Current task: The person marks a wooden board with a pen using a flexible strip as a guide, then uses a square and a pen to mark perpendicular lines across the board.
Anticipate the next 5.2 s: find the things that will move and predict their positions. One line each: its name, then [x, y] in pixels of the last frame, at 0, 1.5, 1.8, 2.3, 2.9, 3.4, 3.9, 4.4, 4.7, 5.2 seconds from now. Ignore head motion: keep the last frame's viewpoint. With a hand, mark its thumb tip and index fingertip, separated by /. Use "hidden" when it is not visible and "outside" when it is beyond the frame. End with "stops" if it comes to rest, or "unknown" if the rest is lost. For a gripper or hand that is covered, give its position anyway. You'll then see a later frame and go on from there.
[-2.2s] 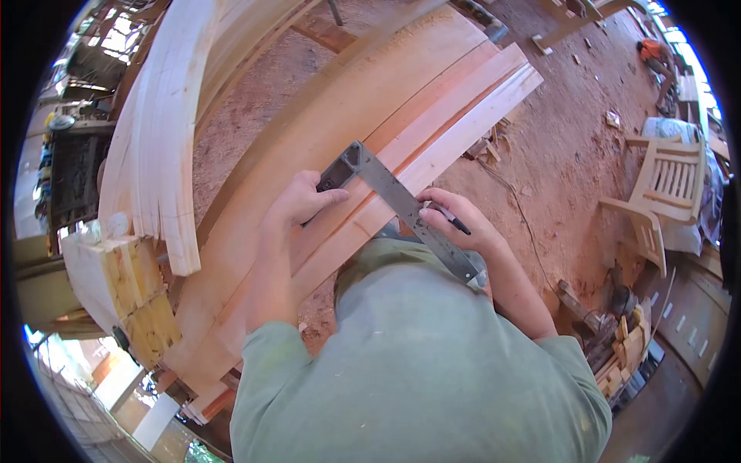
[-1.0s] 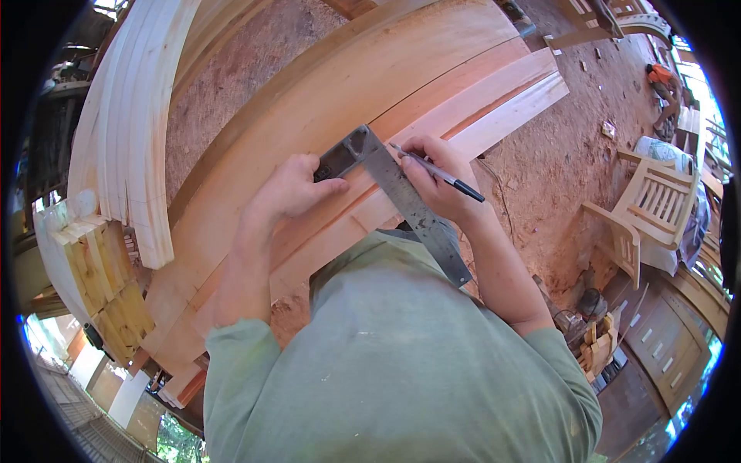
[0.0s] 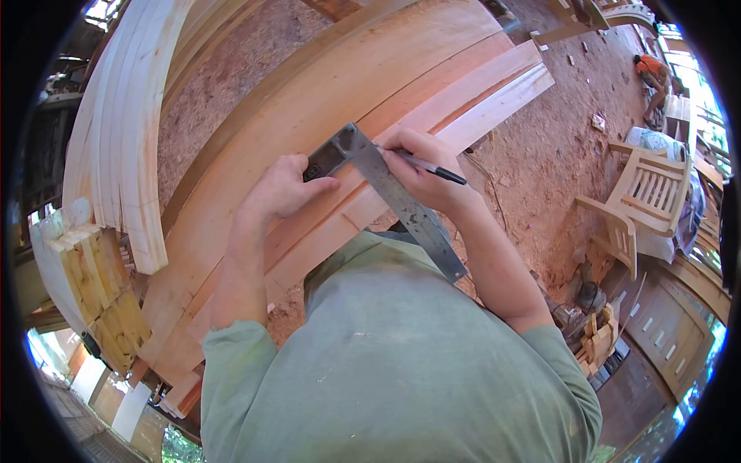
metal try square: [382, 179] [398, 160] [397, 162] [399, 161] [398, 160] [404, 158] [404, 157] [344, 152] [387, 165] [371, 186]
black pen: [426, 167] [445, 143] [444, 143] [444, 142] [443, 147] [455, 145] [442, 125] [534, 182] [447, 181] [440, 186]
left hand: [335, 185]/[307, 185] [354, 164]/[329, 165] [350, 164]/[327, 165] [354, 164]/[329, 164] [354, 164]/[325, 164] [355, 162]/[329, 161] [356, 162]/[331, 158] [327, 226]/[323, 248] [393, 247]/[412, 254] [381, 244]/[411, 243]
right hand: [392, 158]/[392, 152] [411, 133]/[406, 129] [414, 134]/[411, 129] [411, 133]/[410, 129] [416, 137]/[412, 133] [420, 141]/[415, 139] [410, 121]/[409, 120] [540, 165]/[529, 162] [447, 217]/[429, 197] [423, 223]/[413, 221]

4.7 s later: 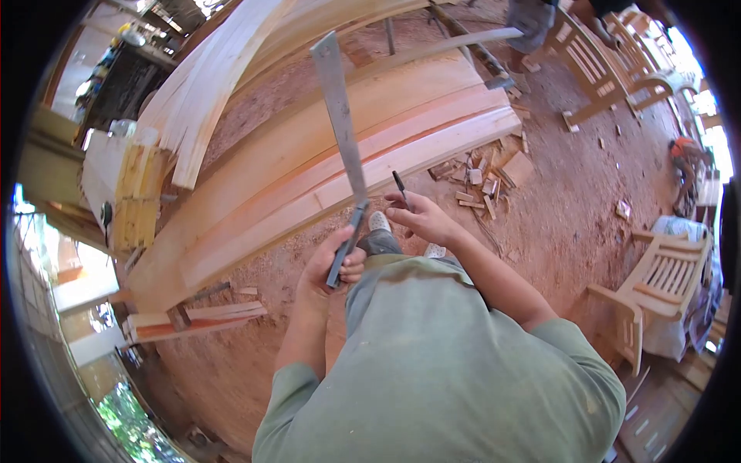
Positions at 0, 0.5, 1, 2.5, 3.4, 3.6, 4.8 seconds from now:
metal try square: [351, 160] [344, 181] [351, 175] stops
left hand: [343, 224]/[356, 236] [339, 226]/[366, 238] [320, 237]/[330, 237] [320, 223]/[312, 219] stops
right hand: [392, 213]/[387, 201] [377, 219]/[371, 219] [370, 215]/[366, 215] [368, 206]/[367, 213] [377, 185]/[374, 177] [373, 184]/[370, 177] [374, 195]/[380, 198]

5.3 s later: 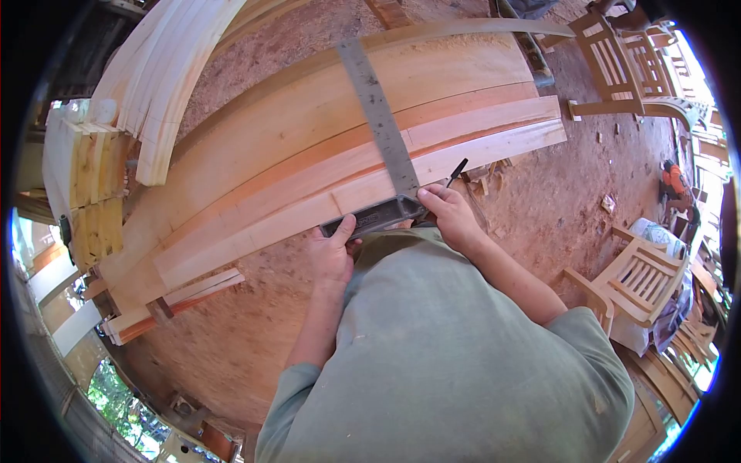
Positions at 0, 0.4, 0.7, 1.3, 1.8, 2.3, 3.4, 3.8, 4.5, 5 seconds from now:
metal try square: [396, 157] [400, 156] [399, 155] [398, 155] [395, 153] [396, 152] [527, 116] [515, 125] stops
black pen: [454, 176] [457, 175] [457, 174] [488, 198] [468, 195] [463, 191] [557, 140] [545, 149] [539, 144] [539, 143]
left hand: [348, 215]/[335, 207] [354, 213]/[343, 204] [354, 214]/[342, 206] [352, 215]/[341, 205] [350, 214]/[336, 204] [350, 214]/[335, 203] [475, 156]/[470, 150] [480, 176]/[473, 174] [477, 170]/[467, 161] [477, 169]/[466, 158]
right hand: [421, 190]/[410, 196] [423, 188]/[412, 193] [423, 188]/[413, 195] [458, 186]/[450, 188] [449, 188]/[443, 174] [441, 184]/[436, 176] [549, 151]/[538, 154] [535, 163]/[526, 167] [527, 154]/[519, 163] [529, 152]/[519, 162]

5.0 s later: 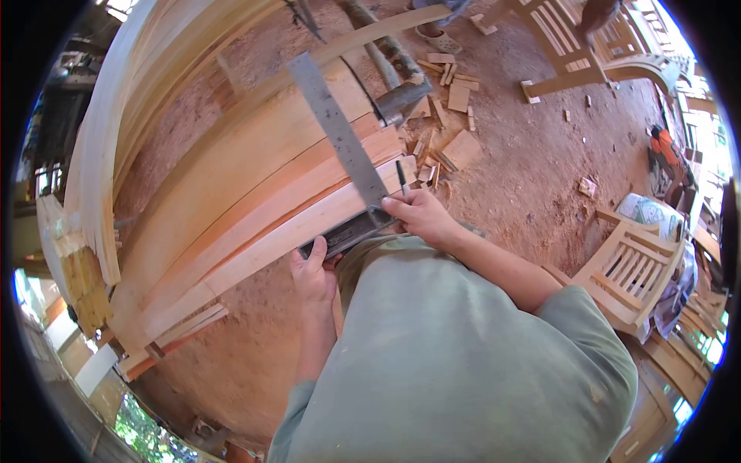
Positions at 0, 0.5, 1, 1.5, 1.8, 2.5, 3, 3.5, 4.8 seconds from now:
metal try square: [360, 171] [358, 169] [361, 169] [361, 169] [360, 167] [362, 167] [361, 167] [362, 168] [380, 160]
black pen: [403, 182] [400, 181] [424, 199] [434, 202] [427, 201] [420, 196] [422, 191] [417, 187] [433, 174]
left hand: [318, 237]/[310, 226] [317, 238]/[309, 227] [317, 238]/[308, 227] [317, 237]/[308, 225] [316, 237]/[310, 226] [316, 236]/[311, 226] [316, 235]/[312, 227] [317, 234]/[312, 226] [334, 227]/[328, 217]
right hand: [384, 200]/[379, 211] [384, 202]/[381, 214] [406, 199]/[406, 207] [410, 197]/[400, 184] [403, 198]/[395, 183] [397, 189]/[388, 178] [401, 187]/[392, 171] [404, 203]/[414, 212] [407, 186]/[400, 198]

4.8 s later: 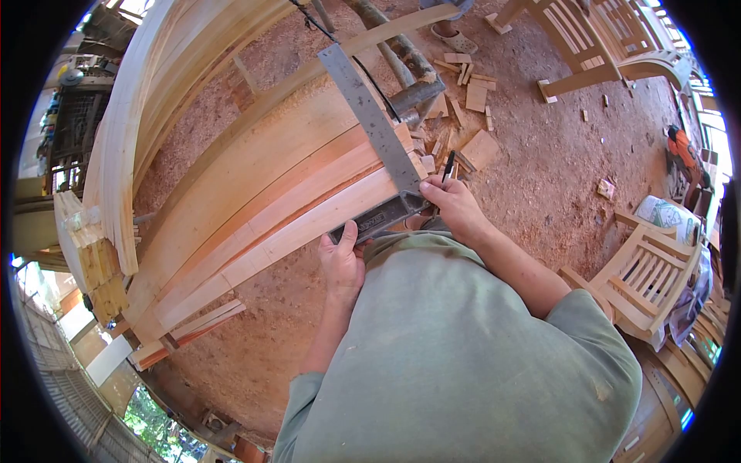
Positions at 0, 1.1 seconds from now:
right hand: [422, 183]/[415, 195] [432, 176]/[426, 161]

